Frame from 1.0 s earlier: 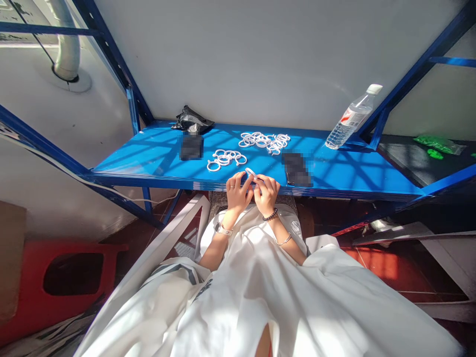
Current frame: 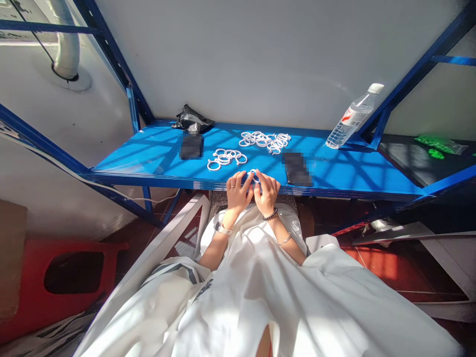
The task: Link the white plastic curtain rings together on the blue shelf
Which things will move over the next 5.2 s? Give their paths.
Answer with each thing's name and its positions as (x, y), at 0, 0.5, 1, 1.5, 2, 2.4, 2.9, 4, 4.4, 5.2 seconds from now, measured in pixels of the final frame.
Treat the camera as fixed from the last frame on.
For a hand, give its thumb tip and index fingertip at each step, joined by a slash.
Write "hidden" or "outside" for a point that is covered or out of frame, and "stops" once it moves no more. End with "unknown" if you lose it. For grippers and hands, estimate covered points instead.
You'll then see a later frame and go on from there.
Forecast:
right hand: (258, 183)/(254, 170) (257, 183)/(255, 170) (257, 183)/(253, 171) (256, 184)/(252, 172) (257, 184)/(255, 171) (257, 184)/(252, 180) (256, 184)/(252, 180) (259, 183)/(253, 172) (257, 182)/(253, 172) (256, 183)/(251, 181)

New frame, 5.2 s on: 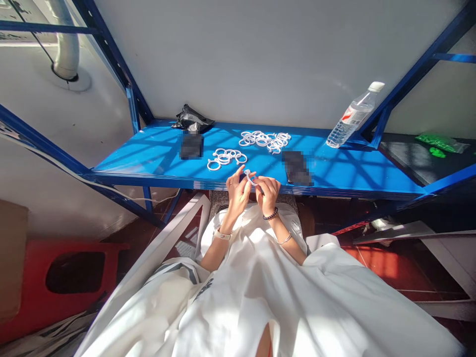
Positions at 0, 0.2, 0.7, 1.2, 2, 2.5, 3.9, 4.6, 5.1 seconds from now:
white plastic curtain ring: (251, 178) (251, 174) (260, 174) stops
left hand: (250, 181)/(254, 174) (252, 176)/(258, 174) (260, 173)/(265, 170) (259, 178)/(263, 178) stops
right hand: (256, 183)/(251, 181) (256, 182)/(252, 179) (261, 181)/(265, 167) (261, 180)/(259, 173) (261, 179)/(259, 177) (261, 178)/(259, 176) (267, 178)/(265, 176) (264, 179)/(262, 173) (264, 179)/(261, 174)

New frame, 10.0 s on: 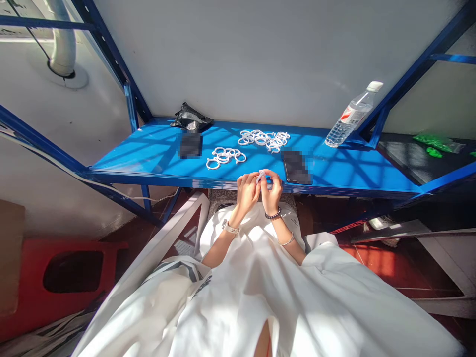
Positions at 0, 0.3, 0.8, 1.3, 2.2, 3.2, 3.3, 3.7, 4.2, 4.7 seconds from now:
right hand: (264, 176)/(262, 173) (263, 175)/(262, 175) (265, 175)/(263, 175) (264, 175)/(263, 175) (255, 180)/(259, 174) stops

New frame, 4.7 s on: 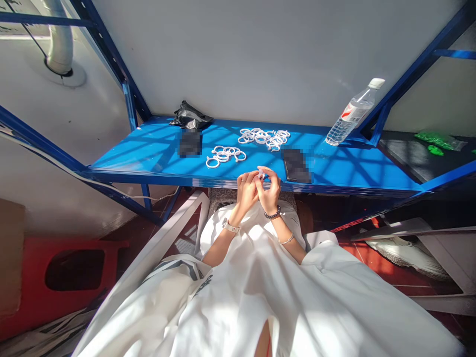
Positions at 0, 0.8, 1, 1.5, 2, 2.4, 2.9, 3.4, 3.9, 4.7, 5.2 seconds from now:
left hand: (262, 182)/(263, 177) (258, 182)/(262, 177) (258, 182)/(262, 178) (257, 182)/(262, 177) (257, 182)/(262, 177) (258, 181)/(262, 176) (258, 181)/(263, 176) (258, 180)/(263, 175) (257, 180)/(263, 174) (251, 184)/(249, 176) (250, 186)/(248, 177)
right hand: (257, 177)/(259, 171) (260, 177)/(261, 174) (260, 176)/(262, 175) (260, 176)/(262, 177) (261, 176)/(263, 176) (263, 174)/(262, 174) (263, 174)/(262, 174) (263, 174)/(260, 172) (263, 173)/(259, 172) (267, 173)/(266, 172) (266, 178)/(263, 173)

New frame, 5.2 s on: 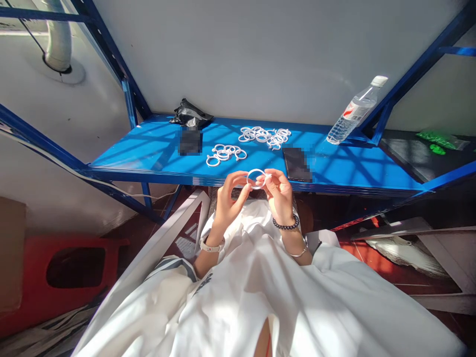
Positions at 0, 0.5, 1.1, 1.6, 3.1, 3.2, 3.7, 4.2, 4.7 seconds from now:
white plastic curtain ring: (257, 178) (254, 183) (252, 188) (255, 191) (247, 195) (247, 195) (250, 188) (249, 185) (252, 179)
left hand: (250, 185)/(248, 176) (261, 195)/(257, 172) (263, 196)/(255, 181) (259, 190)/(259, 200) (244, 175)/(247, 206) (245, 176)/(248, 206) (249, 176)/(255, 197) (248, 177)/(255, 195) (253, 182)/(252, 175)
right hand: (266, 177)/(263, 172) (264, 184)/(265, 184) (262, 186)/(265, 186) (259, 185)/(260, 187) (255, 185)/(252, 187) (255, 184)/(252, 186) (253, 177)/(249, 176) (250, 179)/(246, 179) (256, 175)/(253, 178)

